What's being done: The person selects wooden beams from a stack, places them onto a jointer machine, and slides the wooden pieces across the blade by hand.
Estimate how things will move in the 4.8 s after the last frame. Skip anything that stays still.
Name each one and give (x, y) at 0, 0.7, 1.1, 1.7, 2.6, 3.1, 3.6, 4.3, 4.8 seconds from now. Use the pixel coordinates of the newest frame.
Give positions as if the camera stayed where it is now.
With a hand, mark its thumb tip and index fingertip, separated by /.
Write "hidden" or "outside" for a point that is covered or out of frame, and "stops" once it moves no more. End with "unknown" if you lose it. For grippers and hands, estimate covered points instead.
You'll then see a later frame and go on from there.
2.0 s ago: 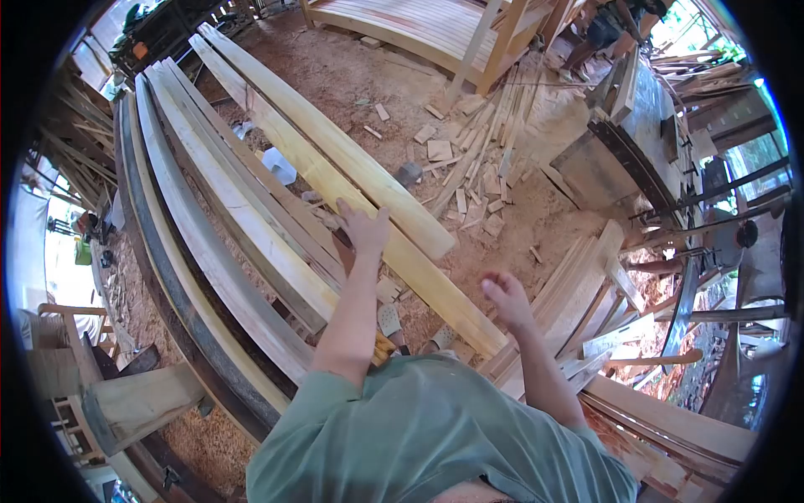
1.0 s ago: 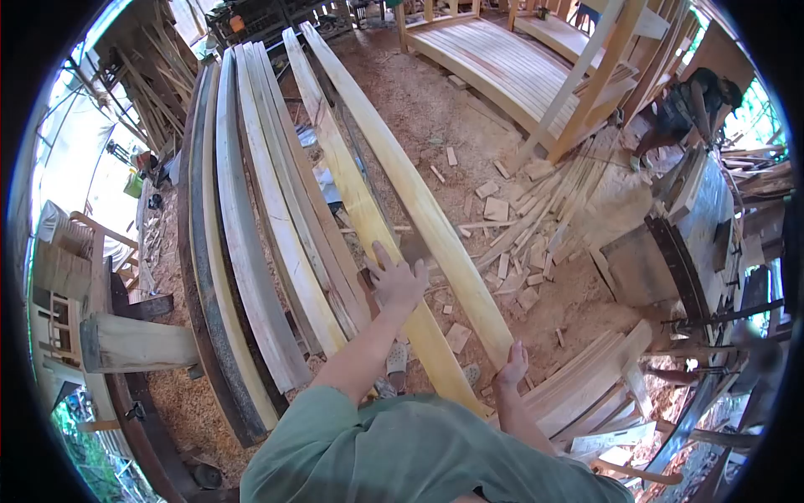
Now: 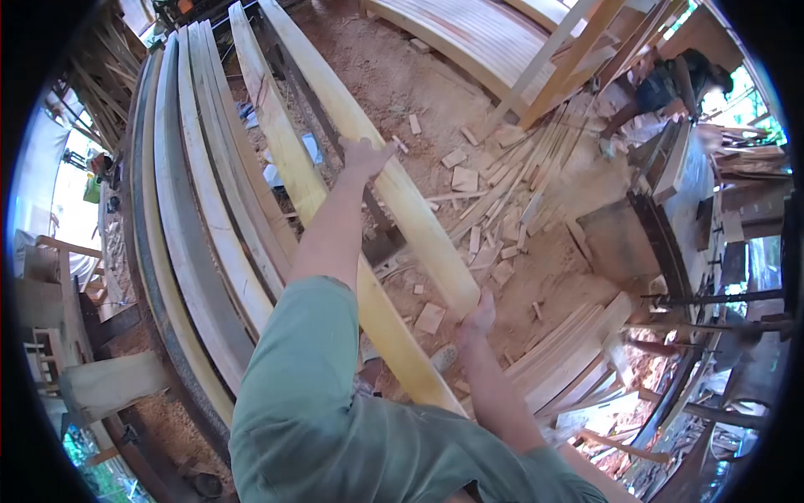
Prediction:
pale wooden beam: (366, 145) (335, 116) stops
yellowish wooden beam: (305, 189) (304, 208) (294, 202) (311, 145) stops
dark brown beam with pale sides: (133, 226) (133, 226) (133, 226) (133, 226) (133, 226) (133, 226) (133, 226) (138, 359) (130, 375)
left hand: (392, 147)/(361, 148) (355, 235)/(329, 231) (351, 236)/(323, 231) (347, 169)/(341, 170) (358, 198)/(356, 196) (264, 397)/(264, 388) (250, 465)/(239, 461) (248, 465)/(229, 446) outside
right hand: (485, 287)/(474, 286) (481, 418)/(459, 413) (475, 422)/(456, 410) (473, 330)/(448, 317) (481, 323)/(453, 314) (406, 328)/(395, 324) (411, 381)/(413, 376) (265, 495)/(269, 490) (183, 467)/(174, 468)

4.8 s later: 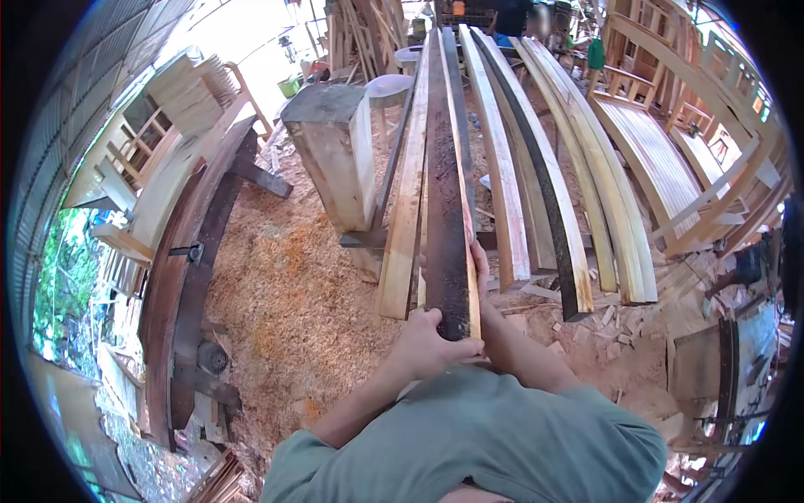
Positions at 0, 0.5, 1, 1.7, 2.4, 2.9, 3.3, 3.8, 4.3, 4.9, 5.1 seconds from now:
dark brown beam with pale sides: (443, 163) (460, 138) (480, 104) (499, 11) (348, 56) (362, 85) (291, 86) (208, 133) (207, 106) (220, 85) (262, 110)
left hand: (474, 345)/(449, 323) (455, 247)/(497, 245) (500, 178)/(563, 194) outside/(594, 23) (161, 88)/(230, 74) (141, 151)/(191, 155) (121, 156)/(152, 143) (115, 207)/(117, 195) (112, 197)/(109, 189) (136, 164)/(130, 172) (148, 155)/(143, 163)
right hand: (476, 241)/(433, 242) (500, 186)/(462, 188) (545, 155)/(498, 151) (540, 143)/(534, 153) (316, 60)/(279, 91) (264, 153)/(235, 141) (200, 141)/(185, 143) (150, 184)/(163, 164) (244, 198)/(247, 203) (347, 77)/(337, 86) (339, 56)/(334, 62)

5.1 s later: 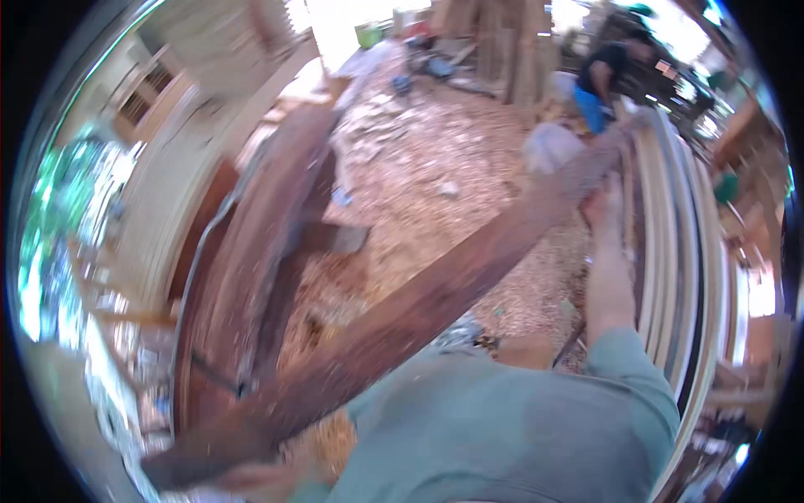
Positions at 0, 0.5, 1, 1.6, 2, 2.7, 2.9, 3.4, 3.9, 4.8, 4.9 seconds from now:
dark brown beam with pale sides: (452, 279) (458, 207) (317, 226) (287, 226) (308, 197) (289, 187) (287, 186) (294, 161) (299, 172) (289, 174) (275, 189)
left hand: (150, 439)/(136, 418) (143, 299)/(143, 302) (152, 321)/(157, 319) (228, 296)/(240, 309) (267, 206)/(273, 226) (261, 194)/(267, 208) (277, 159)/(280, 176) (286, 140)/(288, 156) (290, 145)/(296, 162) (315, 120)/(318, 117) (304, 117)/(304, 119)
right hand: (610, 175)/(590, 169) (570, 123)/(555, 119) (406, 113)/(390, 116) (318, 120)/(319, 133) (316, 120)/(319, 132) (360, 63)/(348, 57) (351, 74)/(338, 72) (363, 55)/(360, 63) (354, 83)/(336, 79) (347, 61)/(333, 73) (328, 77)/(317, 92)

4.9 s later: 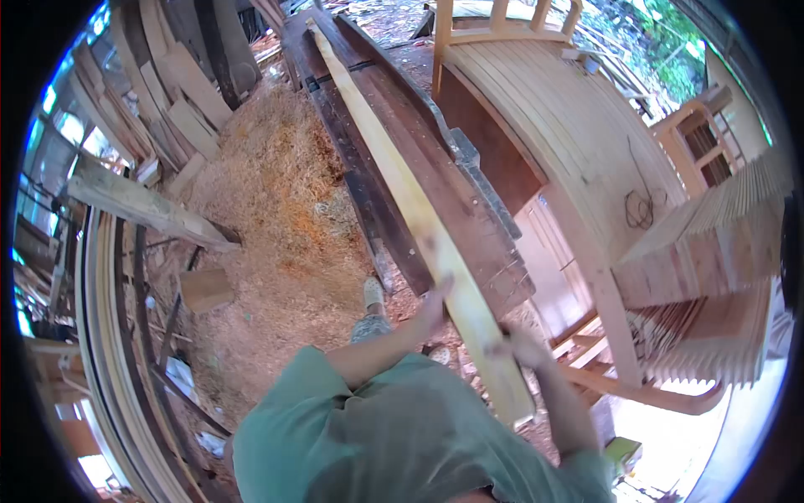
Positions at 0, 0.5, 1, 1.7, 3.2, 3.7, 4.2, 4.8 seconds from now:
dark brown beam with pale sides: (408, 195) (327, 84) (389, 82) (406, 170) (411, 187) (413, 193) (411, 188) (355, 90)
left hand: (444, 273)/(460, 277) (299, 68)/(337, 65) (289, 68)/(342, 43) (368, 280)/(368, 290) (324, 298)/(324, 306) (450, 211)/(433, 205) (440, 219)/(432, 213) (318, 305)/(312, 309)
right hand: (487, 350)/(490, 324) (401, 111)/(342, 127) (509, 119)/(447, 101) (467, 329)/(481, 297) (638, 345)/(637, 357) (467, 337)/(491, 313) (461, 337)/(474, 309) (380, 163)/(401, 140)

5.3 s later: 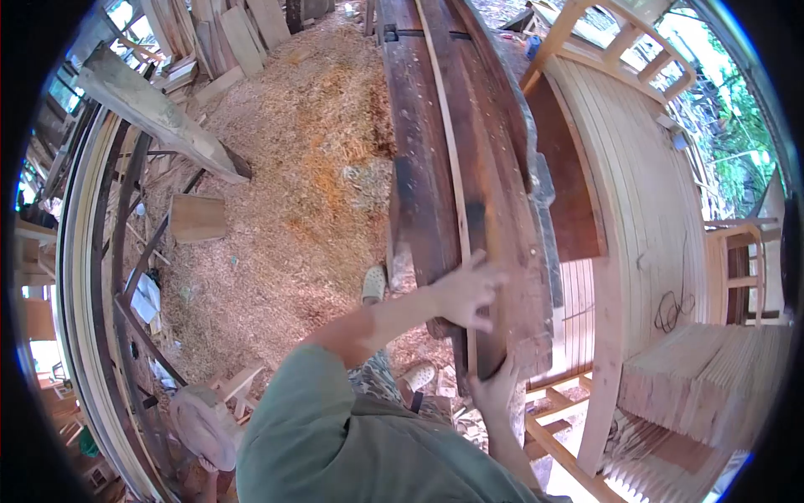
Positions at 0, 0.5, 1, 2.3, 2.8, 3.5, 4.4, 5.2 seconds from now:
dark brown beam with pale sides: (470, 176) (492, 258) (472, 165) (478, 212) (489, 284) (461, 132) (417, 61) (482, 62)
left hand: (482, 325)/(480, 304) (492, 427)/(503, 422) (474, 272)/(489, 265) (475, 307)/(486, 281) (476, 429)/(497, 416) (392, 212)/(381, 199) (311, 279)/(307, 284) (308, 364)/(304, 365)
right hand: (473, 373)/(511, 348) (481, 472)/(511, 464) (475, 349)/(514, 329) (471, 436)/(507, 417) (474, 498)/(504, 489) (466, 313)/(498, 270) (439, 212)/(417, 196) (698, 281)/(625, 259)

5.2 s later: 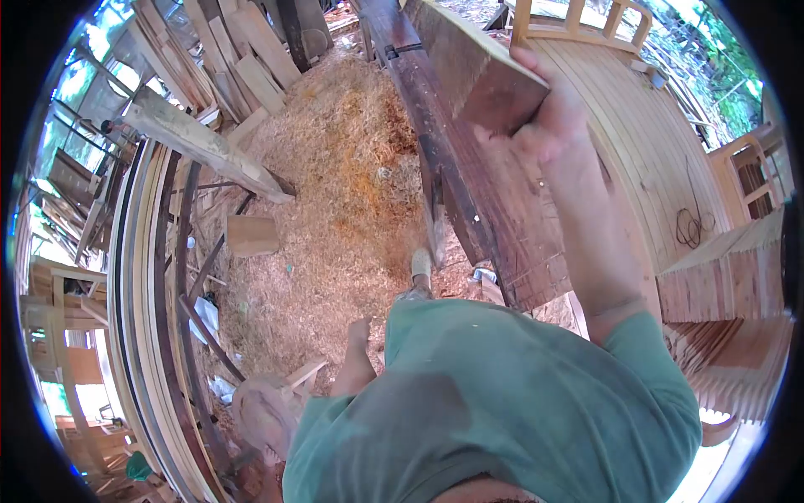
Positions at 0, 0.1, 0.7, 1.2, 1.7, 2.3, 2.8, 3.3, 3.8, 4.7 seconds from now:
dark brown beam with pale sides: (446, 44) (459, 71) (515, 186) (520, 214) (505, 167) (456, 69) (436, 39) (464, 84) (534, 212) (510, 155)
left hand: (371, 316)/(368, 323) (368, 318)/(367, 325) (469, 245)/(457, 241) (545, 273)/(531, 260) (444, 162)/(436, 176) (445, 163)/(436, 180) (445, 162)/(440, 181) (444, 162)/(437, 177) (546, 231)/(530, 231) (456, 169)/(444, 180)
right hand: (519, 51)/(490, 62) (519, 108)/(499, 114) (552, 400)/(577, 376) (547, 444)/(576, 431) (530, 337)/(561, 297) (488, 168)/(504, 132) (452, 92)/(464, 71) (504, 185)/(525, 163) (574, 428)/(597, 419) (542, 320)/(571, 284)

